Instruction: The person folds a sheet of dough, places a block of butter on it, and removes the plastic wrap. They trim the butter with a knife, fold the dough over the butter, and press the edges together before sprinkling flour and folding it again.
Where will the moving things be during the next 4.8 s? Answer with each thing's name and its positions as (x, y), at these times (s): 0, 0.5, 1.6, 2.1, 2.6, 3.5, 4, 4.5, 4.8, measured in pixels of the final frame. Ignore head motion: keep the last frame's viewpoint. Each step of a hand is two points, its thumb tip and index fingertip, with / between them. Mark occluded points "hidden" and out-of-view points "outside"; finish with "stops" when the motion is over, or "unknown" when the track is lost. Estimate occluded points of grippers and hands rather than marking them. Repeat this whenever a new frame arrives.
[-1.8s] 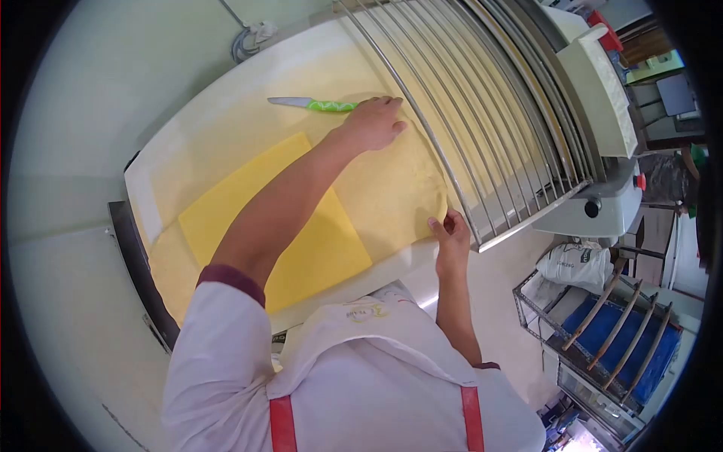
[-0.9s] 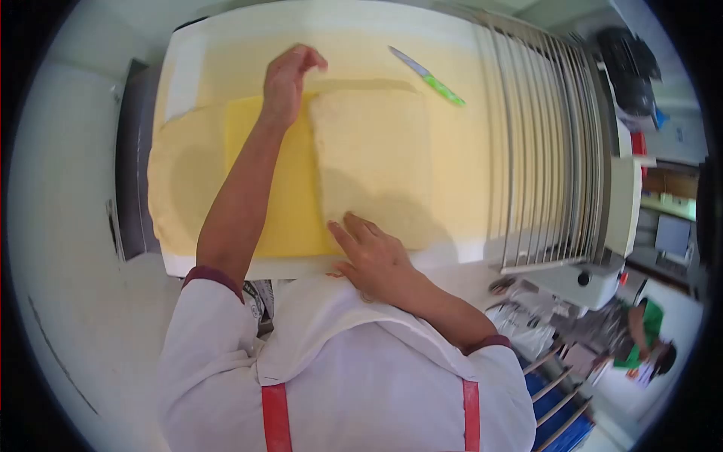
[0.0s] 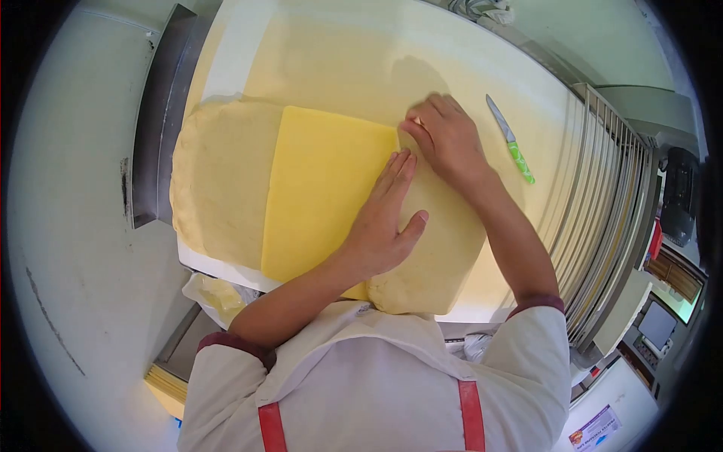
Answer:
pale yellow dough sheet: (367, 203) (388, 213) (393, 224) (399, 222) (398, 223) (395, 234) (397, 269) (384, 271) (380, 261)
left hand: (418, 208)/(413, 160) (410, 127)/(401, 129) (466, 153)/(457, 150) (478, 155)/(467, 150) (485, 153)/(474, 149) (517, 170)/(522, 156) (409, 340)/(412, 326) (386, 319)/(385, 303) (355, 312)/(352, 303)
right hand: (409, 132)/(412, 126) (435, 130)/(426, 131) (485, 147)/(472, 136) (491, 150)/(488, 156) (497, 164)/(493, 165) (467, 291)/(482, 278) (418, 319)/(426, 299) (414, 302)/(423, 274) unknown

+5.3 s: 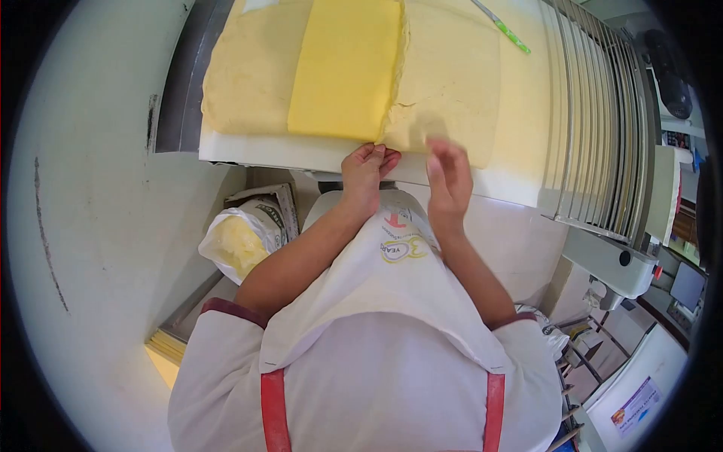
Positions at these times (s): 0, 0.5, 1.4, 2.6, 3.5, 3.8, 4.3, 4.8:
pale yellow dough sheet: (401, 73) (402, 81) (406, 83) (411, 80) (403, 77) (401, 71) (279, 74) (260, 44)
left hand: (382, 144)/(388, 145) (384, 140)/(389, 147) (430, 157)/(430, 152) (458, 159)/(455, 155) (463, 177)/(460, 177) (279, 149)/(284, 138) (222, 94)/(216, 101) (205, 73)/(194, 75)
right hand: (431, 159)/(435, 140) (401, 150)/(394, 153) (433, 154)/(425, 156) (470, 162)/(462, 167) (477, 169)/(470, 169) (541, 99)/(541, 88) (236, 29)/(243, 15) outside

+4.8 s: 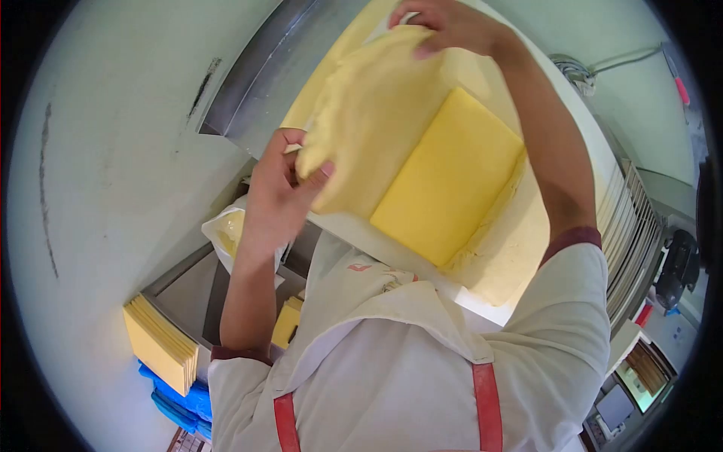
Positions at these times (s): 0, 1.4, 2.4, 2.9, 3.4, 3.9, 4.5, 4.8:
pale yellow dough sheet: (395, 136) (488, 195) (476, 191) (482, 197) (481, 196) (495, 194) (502, 200) (496, 210)
left hand: (334, 165)/(313, 144) (521, 132)/(516, 127) (507, 120)/(493, 117) (490, 107)/(484, 105) (473, 94)/(465, 93) (470, 82)/(460, 83) (545, 147)/(540, 135) (546, 165)/(546, 146)
right hand: (424, 61)/(399, 36) (534, 142)/(534, 143) (542, 130)/(543, 123) (542, 206)/(546, 194) (529, 209)/(535, 197) (508, 215)/(528, 194) (490, 237)/(526, 214) (473, 256)/(508, 230)

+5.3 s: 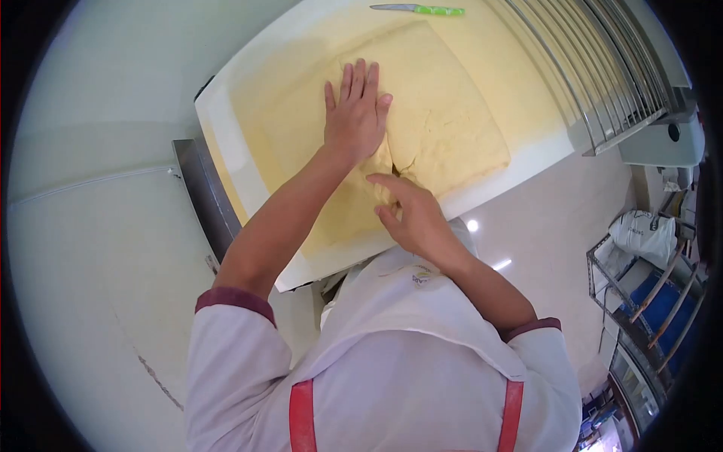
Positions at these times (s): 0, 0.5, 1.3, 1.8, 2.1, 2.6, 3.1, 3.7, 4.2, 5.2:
pale yellow dough sheet: (384, 130) (372, 142) (373, 153) (355, 159) (361, 151) (371, 151) (359, 161) (356, 167) (348, 176) (356, 161)
left hand: (384, 98)/(370, 67) (395, 128)/(383, 92) (353, 208)/(340, 172) (373, 224)/(376, 196) (396, 219)/(414, 219) (395, 221)/(405, 221) (378, 222)/(384, 219) (369, 232)/(376, 228) (346, 236)/(357, 230) (336, 243)/(345, 245)
right hand: (382, 213)/(374, 184) (375, 229)/(377, 202) (390, 232)/(381, 216) (398, 221)/(394, 208) (423, 208)/(417, 204) (414, 205)/(428, 202) (398, 218)/(409, 203) (382, 227)/(387, 210) (373, 238)/(376, 224) (378, 228)/(380, 229)

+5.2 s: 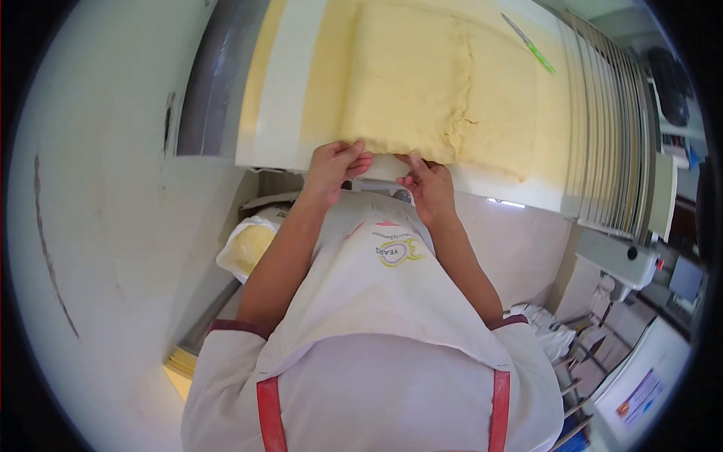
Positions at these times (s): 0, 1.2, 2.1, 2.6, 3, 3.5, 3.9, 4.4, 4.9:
green-handled knife: (530, 44) (530, 44) (530, 44) (530, 44) (530, 44) (530, 44) (530, 44) (528, 42) (542, 81)
left hand: (360, 142)/(362, 151) (458, 150)/(461, 112) (467, 83)/(461, 60) (465, 57)/(459, 41) (463, 39)/(459, 28) (337, 9)/outside (345, 10)/outside (468, 55)/(464, 28) (544, 89)/(545, 63)
right hand: (416, 153)/(412, 156) (465, 130)/(473, 128) (467, 87)/(476, 84) (467, 65)/(478, 64) (466, 49)/(475, 50) (479, 23)/(481, 29) (468, 19)/(473, 26) (542, 51)/(542, 41) (553, 90)/(554, 80)

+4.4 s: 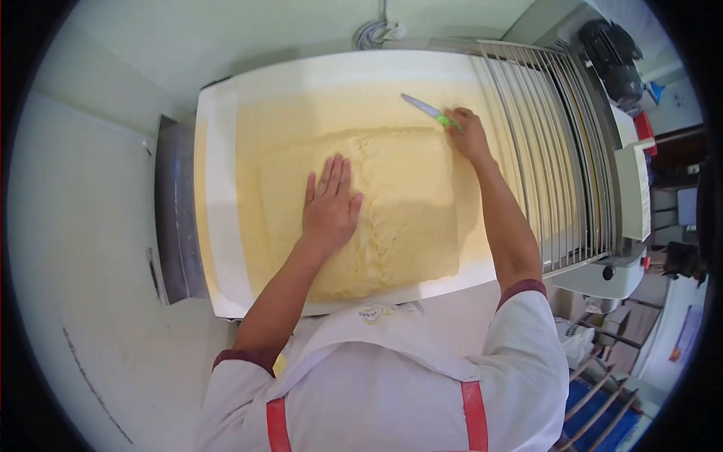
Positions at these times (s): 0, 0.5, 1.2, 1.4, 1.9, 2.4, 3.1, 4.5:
green-handled knife: (437, 114) (456, 156) (454, 193) (465, 259) (461, 285) (243, 180) (263, 201) hidden
left hand: (356, 195)/(347, 163) (452, 182)/(448, 149) (450, 177)/(443, 144) (449, 176)/(443, 145) (464, 266)/(463, 265) (232, 172)/(239, 168) (255, 197)/(256, 187) (267, 233)/(255, 228)
right hand: (452, 120)/(450, 108) (470, 165)/(470, 152) (470, 202)/(470, 188) (479, 269)/(480, 254) (482, 298)/(477, 270) (360, 294)/(361, 269) (338, 299)/(337, 276) (535, 250)/(529, 251)

